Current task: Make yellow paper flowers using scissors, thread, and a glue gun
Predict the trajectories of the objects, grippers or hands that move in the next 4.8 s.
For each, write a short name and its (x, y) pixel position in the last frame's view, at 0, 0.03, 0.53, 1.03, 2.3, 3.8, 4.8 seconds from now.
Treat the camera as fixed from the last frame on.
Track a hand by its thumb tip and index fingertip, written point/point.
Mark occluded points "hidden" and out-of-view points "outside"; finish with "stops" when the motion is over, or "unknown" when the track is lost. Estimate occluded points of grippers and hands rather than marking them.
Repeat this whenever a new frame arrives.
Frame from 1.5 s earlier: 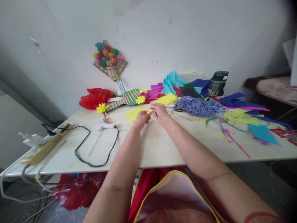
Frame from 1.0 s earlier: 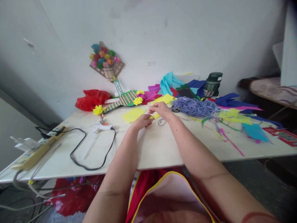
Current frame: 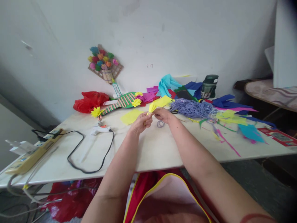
folded yellow paper flower: (151, 110) (150, 109) (139, 108) (144, 111) (145, 111) stops
left hand: (153, 115)/(152, 116) (152, 114)/(151, 116) (143, 109)/(141, 113) (146, 111)/(147, 110) (149, 114)/(147, 111) (149, 115)/(147, 110) (146, 110)/(148, 111)
right hand: (151, 112)/(153, 114) (151, 112)/(152, 113) (146, 110)/(147, 113) (150, 104)/(150, 108) unknown

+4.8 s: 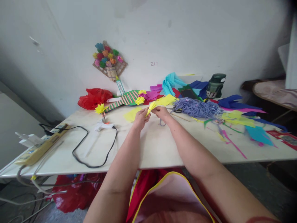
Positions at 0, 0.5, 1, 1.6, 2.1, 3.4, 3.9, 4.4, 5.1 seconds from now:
folded yellow paper flower: (150, 108) (153, 114) (148, 108) (155, 111) (153, 113) (147, 110) (148, 114) (157, 122) (155, 113)
left hand: (150, 108)/(151, 109) (152, 113)/(151, 116) (147, 110)/(147, 110) (152, 111)/(154, 111) (151, 112)/(152, 113) (146, 111)/(147, 112) (149, 112)/(149, 116) (156, 120)/(155, 123) (152, 115)/(152, 116)
right hand: (151, 111)/(153, 112) (158, 108)/(157, 108) (153, 115)/(154, 117) (160, 109)/(156, 108) (162, 103)/(158, 100) unknown

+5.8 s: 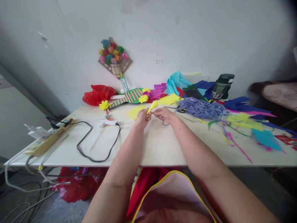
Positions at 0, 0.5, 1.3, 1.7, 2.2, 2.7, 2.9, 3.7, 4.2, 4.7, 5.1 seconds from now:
folded yellow paper flower: (152, 108) (152, 108) (152, 108) (151, 107) (152, 107) (150, 107) (150, 108) (148, 117) (153, 119) (159, 122) (152, 108)
strand of lavender thread: (165, 123) (165, 123) (165, 123) (165, 123) (172, 114) (172, 114) (172, 114) (166, 123) stops
left hand: (150, 108)/(148, 110) (149, 107)/(146, 109) (148, 107)/(146, 108) (148, 107)/(146, 108) (149, 106)/(147, 108) (147, 107)/(146, 108) (146, 107)/(145, 109) (149, 113)/(148, 114) (150, 117)/(149, 117) (157, 119)/(154, 120) (151, 111)/(150, 110)
right hand: (152, 114)/(155, 114) (152, 112)/(154, 117) (151, 110)/(156, 115) (152, 111)/(152, 116) (152, 111)/(151, 114) (152, 112)/(151, 115) (151, 113)/(151, 116) (152, 115)/(153, 116) (152, 117)/(153, 118) (157, 117)/(160, 118) (154, 111)/(156, 111)

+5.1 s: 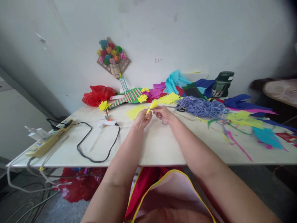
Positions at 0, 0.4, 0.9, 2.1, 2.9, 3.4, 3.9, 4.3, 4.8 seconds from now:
strand of lavender thread: (164, 122) (164, 121) (171, 114) stops
left hand: (150, 110)/(149, 110) (149, 107)/(147, 109) (148, 108)/(147, 111) (145, 108)/(145, 111) (140, 108)/(142, 110) (140, 107)/(142, 109) (145, 107)/(145, 110) (147, 107)/(146, 111) (150, 111)/(149, 110)
right hand: (154, 111)/(155, 110) (151, 107)/(155, 111) (148, 109)/(155, 113) (147, 112)/(152, 116) (146, 112)/(152, 116) (146, 112)/(148, 115) (147, 113)/(149, 116) (148, 113)/(150, 115) (150, 113)/(152, 115)

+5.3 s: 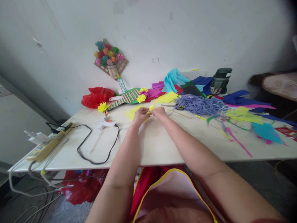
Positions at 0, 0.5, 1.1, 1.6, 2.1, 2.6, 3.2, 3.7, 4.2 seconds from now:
folded yellow paper flower: (150, 111) (148, 116) (149, 119) (150, 119) (152, 117) (151, 116) (151, 116) (149, 119) (150, 119)
strand of lavender thread: (170, 113) (170, 114) (170, 113) (164, 120) (164, 117) (165, 117) (160, 111) (168, 111) (168, 110)
left hand: (152, 114)/(148, 110) (150, 116)/(148, 112) (153, 117)/(153, 115) (152, 114)/(152, 117) (152, 115)/(152, 116) (148, 114)/(149, 114) stops
right hand: (151, 113)/(152, 114) (152, 111)/(150, 115) (152, 112)/(148, 110) (154, 111)/(150, 109) (163, 104)/(163, 104) (162, 106)/(164, 109) (165, 106)/(164, 105) (150, 114)/(148, 112) (150, 114)/(148, 115)

